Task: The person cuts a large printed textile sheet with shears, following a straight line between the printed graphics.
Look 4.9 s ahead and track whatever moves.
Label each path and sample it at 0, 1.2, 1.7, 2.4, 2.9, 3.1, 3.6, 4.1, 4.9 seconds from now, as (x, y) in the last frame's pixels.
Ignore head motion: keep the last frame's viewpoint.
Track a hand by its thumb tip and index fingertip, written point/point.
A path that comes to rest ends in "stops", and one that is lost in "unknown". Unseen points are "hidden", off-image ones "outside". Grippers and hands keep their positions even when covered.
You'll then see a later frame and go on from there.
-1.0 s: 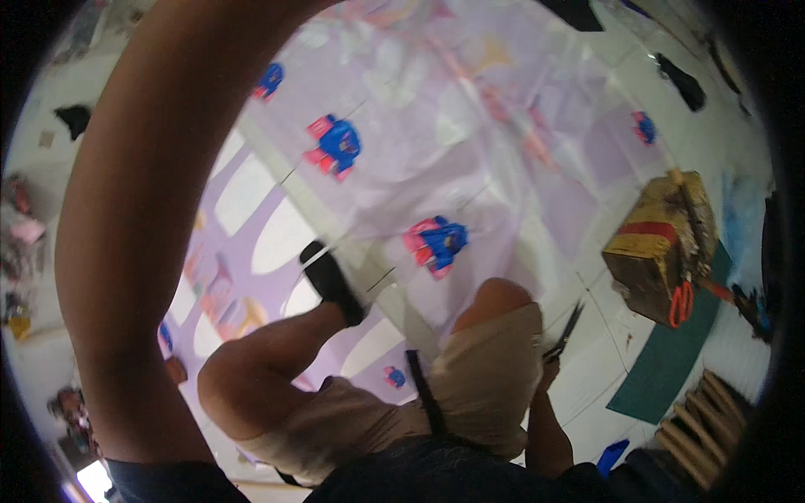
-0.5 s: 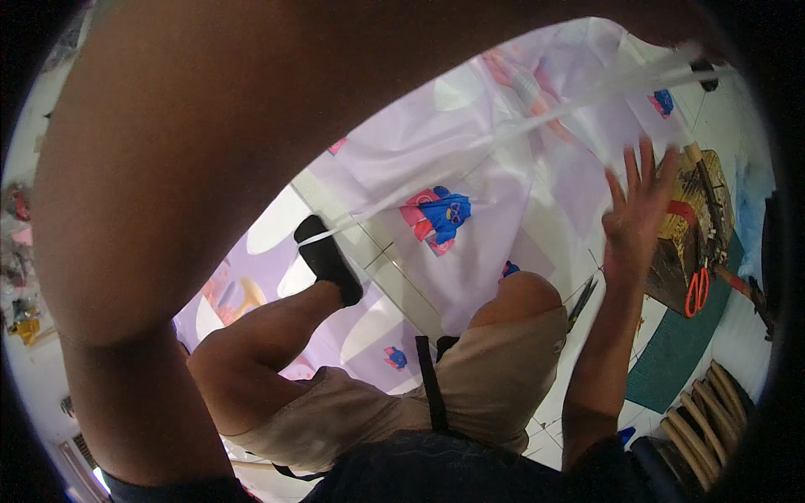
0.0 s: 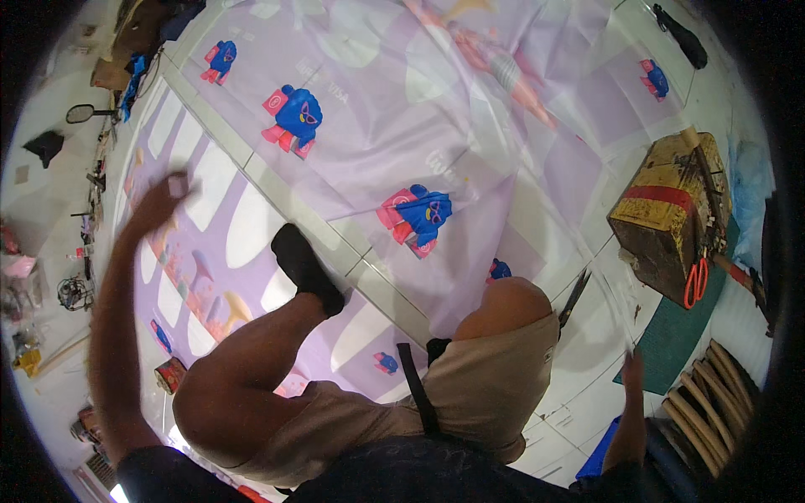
left hand: (192, 190)/(181, 173) (253, 454)/(242, 450) (316, 383)/(292, 366) (323, 406)/(299, 400) (337, 407)/(310, 401) (350, 401)/(323, 390) (363, 392)/(336, 376) (372, 396)/(347, 375) (300, 451)/(296, 462)
right hand: (630, 353)/(631, 349) (438, 261)/(446, 225) (467, 217)/(469, 185) (371, 327)/(343, 308) (406, 360)/(376, 345) (409, 353)/(380, 335) (326, 349)/(305, 332) (346, 272)/(332, 244) (423, 258)/(420, 236)

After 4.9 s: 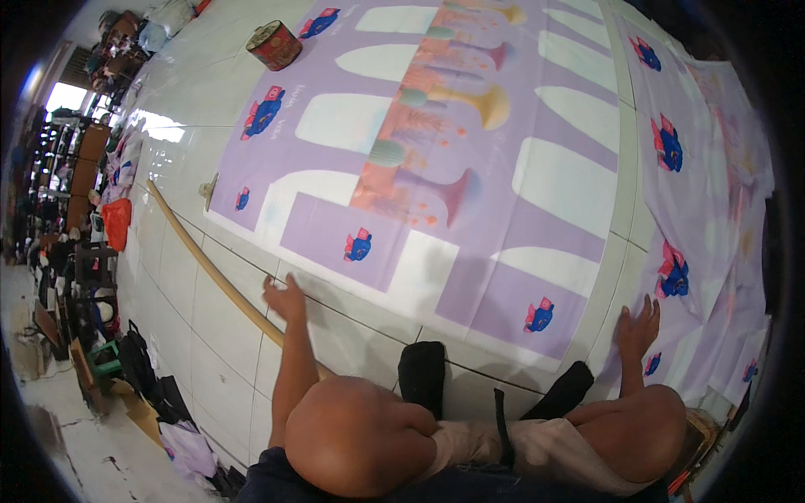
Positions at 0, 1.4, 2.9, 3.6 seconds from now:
wrinkled lilac printed fabric piece: (698, 207) (698, 207) (723, 227) (759, 178)
left hand: (290, 276)/(265, 276) (366, 220)/(340, 199) (269, 277)/(284, 267) (399, 462)/(397, 450)
right hand: (630, 309)/(649, 296) (581, 215)/(588, 185) (651, 264)/(665, 253) unknown

